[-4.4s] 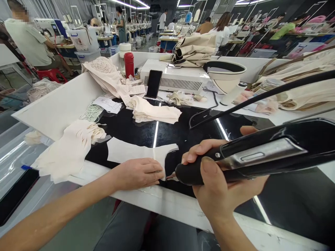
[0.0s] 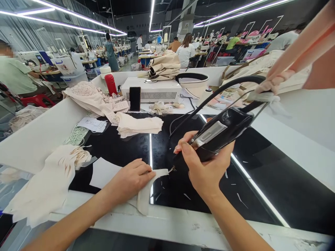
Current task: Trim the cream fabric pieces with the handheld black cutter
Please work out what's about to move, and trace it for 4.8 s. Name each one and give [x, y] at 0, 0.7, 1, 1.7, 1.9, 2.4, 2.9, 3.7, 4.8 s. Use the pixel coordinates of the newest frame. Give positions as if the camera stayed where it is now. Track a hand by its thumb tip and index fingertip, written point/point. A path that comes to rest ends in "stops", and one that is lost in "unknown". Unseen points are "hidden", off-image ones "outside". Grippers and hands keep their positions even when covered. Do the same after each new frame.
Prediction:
black handheld electric cutter: [212, 139] [198, 132] [210, 131] [204, 139] [200, 138] [206, 137] [214, 146] [219, 154] [186, 137]
left hand: [150, 175]/[154, 175] [151, 174]/[156, 175] [150, 174]/[155, 176] [150, 175]/[154, 177] [150, 176]/[154, 177] [149, 175]/[155, 174] [139, 181]/[150, 177] [147, 187]/[150, 181] [165, 207]/[158, 181]
right hand: [179, 140]/[204, 133] [168, 138]/[189, 133] [175, 136]/[198, 130] [171, 143]/[195, 137] [171, 143]/[193, 136] [176, 142]/[198, 135] [176, 149]/[203, 144] [173, 156]/[209, 151] [157, 142]/[181, 134]

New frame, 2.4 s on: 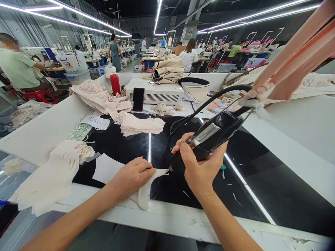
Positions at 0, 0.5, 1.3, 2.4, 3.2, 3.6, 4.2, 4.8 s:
black handheld electric cutter: [208, 138] [215, 146] [220, 153] [189, 137] [178, 134] [184, 135] [199, 129] [220, 153]
cream fabric piece: [123, 174] [125, 173] [125, 171] [127, 175] [127, 175] [127, 174] [128, 171] [133, 182]
left hand: [150, 173]/[155, 173] [140, 178]/[151, 175] [147, 184]/[150, 179] [164, 204]/[158, 179] [164, 208]/[158, 179] [164, 206]/[159, 180] [128, 176]/[140, 175] [131, 179]/[132, 181]
right hand: [179, 142]/[200, 136] [179, 147]/[205, 144] [176, 154]/[210, 150] [161, 140]/[184, 134] [152, 138]/[171, 132] [157, 139]/[177, 135] [168, 134]/[188, 129] [180, 156]/[202, 142]

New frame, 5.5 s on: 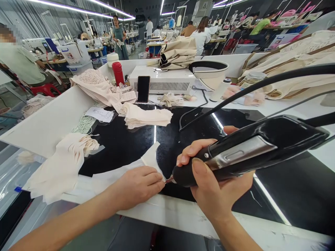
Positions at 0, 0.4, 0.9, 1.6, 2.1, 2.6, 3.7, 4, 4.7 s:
black handheld electric cutter: [249, 151] [248, 150] [244, 143] [232, 135] [222, 135] [223, 135] [207, 125] [206, 128] [205, 132]
cream fabric piece: [133, 172] [132, 171] [131, 172] [131, 171] [131, 172] [139, 174] [146, 179] [149, 178] [137, 189]
left hand: [160, 184]/[163, 184] [156, 181]/[163, 179] [156, 181]/[164, 180] [153, 181]/[164, 179] [155, 184]/[164, 179] [158, 185]/[160, 175] [153, 179]/[158, 172] [156, 185]/[159, 174] [142, 166]/[151, 167]
right hand: [192, 155]/[226, 131] [191, 155]/[227, 130] [191, 143]/[226, 121] [183, 137]/[212, 120] [177, 138]/[206, 120] [177, 140]/[202, 123] [167, 130]/[193, 115] [166, 134]/[193, 116] [164, 136]/[192, 127]

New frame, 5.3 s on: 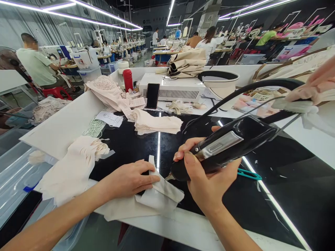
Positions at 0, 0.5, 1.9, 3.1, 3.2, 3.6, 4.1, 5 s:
black handheld electric cutter: [225, 147] [212, 142] [234, 133] [285, 137] stops
cream fabric piece: [147, 200] [146, 200] [145, 199] [146, 198] [148, 201] [154, 209] [155, 222] [156, 228]
teal thread snips: [245, 174] [245, 174] [245, 174] [253, 178] [256, 187] [211, 206] [183, 221] [177, 221]
left hand: [152, 184]/[159, 179] [152, 184]/[159, 180] [155, 177]/[159, 176] [166, 183]/[163, 186] [170, 188]/[167, 188] [178, 201]/[179, 200] [170, 218]/[176, 219] [169, 221]/[157, 233]
right hand: [181, 147]/[213, 142] [175, 144]/[203, 136] [188, 138]/[221, 126] [245, 179]/[245, 186] [247, 186]/[245, 190] [214, 203]/[194, 191] [186, 218]/[173, 210] [177, 217]/[180, 233]

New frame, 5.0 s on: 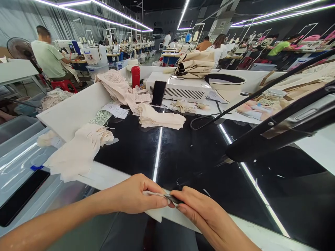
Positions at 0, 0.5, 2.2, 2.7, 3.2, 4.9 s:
cream fabric piece: [154, 208] [155, 208] [158, 219] [152, 236] [137, 200] [163, 115]
teal thread snips: [175, 200] [174, 200] hidden [227, 171] stops
left hand: [167, 202]/[154, 212] [169, 202]/[162, 215] [181, 228]/[184, 227] [175, 208]/[184, 208] [144, 176]/[146, 171] [120, 110]/[122, 113]

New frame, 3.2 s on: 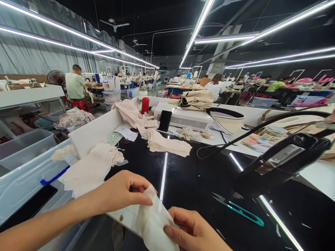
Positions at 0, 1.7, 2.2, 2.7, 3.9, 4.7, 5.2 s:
black handheld electric cutter: [280, 162] [280, 162] [280, 162] [280, 162] [280, 162] [280, 162] [272, 162]
cream fabric piece: [152, 222] [170, 142] stops
cream fabric piece: hidden [101, 167] [99, 165] [121, 161] [156, 203] [164, 208] [175, 224]
left hand: [153, 203]/[154, 198] [130, 133]/[132, 135] [106, 148]/[105, 152] [123, 148]/[121, 156] [160, 175]/[156, 186] [171, 187]/[174, 190] [177, 211]/[181, 216]
right hand: [160, 222]/[163, 234] [182, 154]/[176, 152] unknown

